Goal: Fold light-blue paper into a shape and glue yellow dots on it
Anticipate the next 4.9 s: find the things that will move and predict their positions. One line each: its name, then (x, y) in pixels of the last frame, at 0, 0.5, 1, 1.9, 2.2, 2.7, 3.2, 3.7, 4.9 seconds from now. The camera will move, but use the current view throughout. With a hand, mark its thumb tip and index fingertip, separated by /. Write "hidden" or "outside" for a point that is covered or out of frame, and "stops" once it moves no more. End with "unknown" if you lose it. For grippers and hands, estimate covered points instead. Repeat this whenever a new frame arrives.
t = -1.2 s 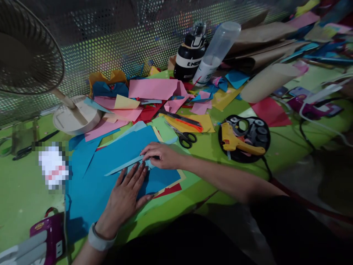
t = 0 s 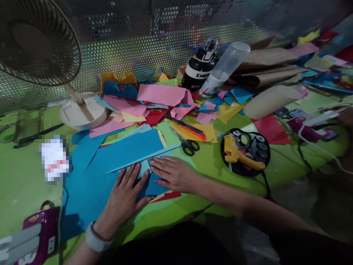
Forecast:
left hand: (151, 196)/(150, 171) (140, 179)/(141, 177) (141, 176)/(141, 176) (140, 180)/(149, 170) (139, 181)/(150, 169) (140, 180)/(151, 168) (140, 177)/(147, 171) (139, 177)/(145, 172) (141, 176)/(143, 172)
right hand: (156, 183)/(150, 170) (153, 176)/(150, 168) (150, 171)/(151, 172) (151, 169)/(145, 165) (153, 168)/(147, 168) (155, 167)/(149, 166) (155, 171)/(150, 171) (157, 182)/(149, 177) (156, 197)/(146, 176)

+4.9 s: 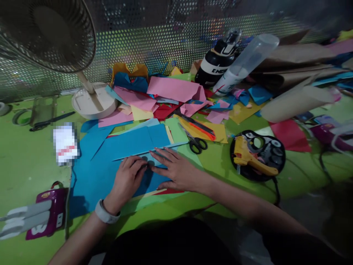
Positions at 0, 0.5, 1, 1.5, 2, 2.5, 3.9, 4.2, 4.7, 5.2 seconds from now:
left hand: (145, 167)/(147, 164) (141, 167)/(144, 164) (141, 168)/(144, 165) (145, 168)/(144, 165) (143, 168)/(141, 167) (136, 171)/(136, 168) (144, 175)/(155, 164) (143, 174)/(153, 163) (142, 175)/(155, 162) (138, 165)/(132, 145)
right hand: (158, 189)/(150, 168) (153, 165)/(162, 168) (147, 172)/(162, 175) (151, 170)/(163, 174) (150, 171)/(164, 174) (152, 171)/(163, 173) (162, 158)/(152, 153) (162, 157)/(152, 154) (153, 154)/(153, 147) (149, 154)/(154, 151)

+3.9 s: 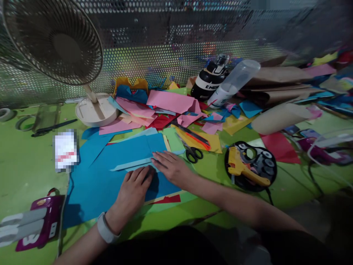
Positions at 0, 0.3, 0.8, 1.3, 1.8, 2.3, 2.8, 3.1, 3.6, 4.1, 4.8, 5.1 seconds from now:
light-blue folded paper: (148, 163) (148, 163) (148, 163) (147, 162) (142, 166) (135, 177) (135, 181) (136, 180) (138, 176) (136, 171) stops
left hand: (143, 183)/(153, 172) (141, 183)/(152, 171) (141, 183)/(153, 171) (137, 173)/(132, 153) (133, 165)/(123, 153) (132, 165)/(120, 152) (129, 168)/(120, 150) (131, 181)/(138, 167) (135, 177)/(142, 163) (139, 184)/(139, 160) stops
right hand: (161, 166)/(151, 162) (161, 166)/(151, 162) (152, 162)/(152, 155) (149, 163)/(153, 160) (141, 166)/(146, 162) (143, 172)/(140, 170) (144, 185)/(137, 182) (148, 192)/(139, 185) (153, 195)/(144, 195) (142, 182)/(145, 183) (140, 177)/(143, 178) (142, 176)/(142, 172)

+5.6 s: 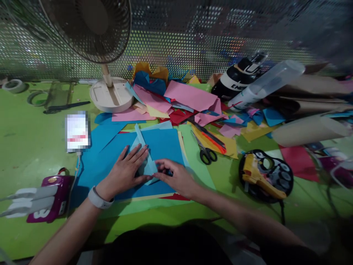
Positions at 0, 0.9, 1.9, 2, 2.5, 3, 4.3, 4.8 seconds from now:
light-blue folded paper: (147, 160) (147, 159) (146, 158) (144, 154) stops
left hand: (150, 177)/(151, 152) (151, 179)/(151, 151) (150, 177)/(152, 153) (148, 174)/(154, 159) (143, 173)/(153, 169) (142, 174)/(153, 168) (149, 175)/(156, 165) (149, 173)/(155, 164)
right hand: (153, 173)/(153, 168) (153, 171)/(155, 173) (152, 168)/(157, 168) (153, 168)/(157, 167) (155, 167)/(157, 167) (154, 167)/(157, 167) (164, 177)/(161, 177) (159, 180)/(156, 179)

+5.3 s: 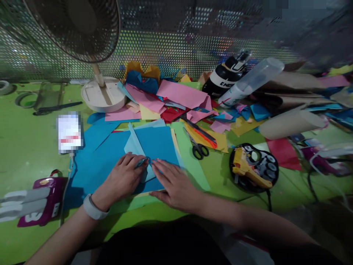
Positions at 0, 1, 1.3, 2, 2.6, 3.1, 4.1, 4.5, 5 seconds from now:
light-blue folded paper: (138, 152) (138, 153) (137, 152) (143, 142) (135, 147) (144, 158) (145, 155) stops
left hand: (141, 172)/(150, 163) (140, 173)/(150, 163) (138, 174)/(149, 165) (132, 168)/(144, 160) (128, 148)/(130, 154) (137, 156)/(132, 167) (142, 166)/(142, 163) (139, 166)/(142, 163) (140, 161)/(141, 162)
right hand: (151, 194)/(151, 169) (155, 222)/(143, 190) (155, 166)/(148, 156) (143, 135)/(147, 134) (150, 162)/(149, 159) (154, 185)/(140, 181) (148, 177)/(147, 177) (143, 170)/(147, 171) (143, 167)/(145, 163)

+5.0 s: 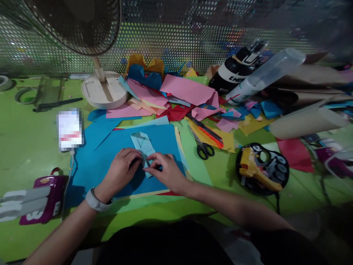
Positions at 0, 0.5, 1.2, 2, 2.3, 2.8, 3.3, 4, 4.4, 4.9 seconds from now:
left hand: (141, 160)/(143, 161) (139, 159)/(141, 161) (141, 160)/(143, 159) (142, 162)/(142, 156) (142, 162)/(143, 160) (143, 161)/(143, 159) (144, 162)/(142, 160) (144, 162)/(143, 160) (144, 161)/(142, 161) (147, 176)/(141, 183)
right hand: (144, 166)/(147, 162) (148, 168)/(148, 161) (149, 168)/(147, 161) (148, 168)/(147, 160) (149, 168)/(147, 160) (149, 174)/(148, 167) (148, 196)/(146, 172) (147, 202)/(145, 173) (150, 192)/(146, 173) (153, 183)/(148, 167)

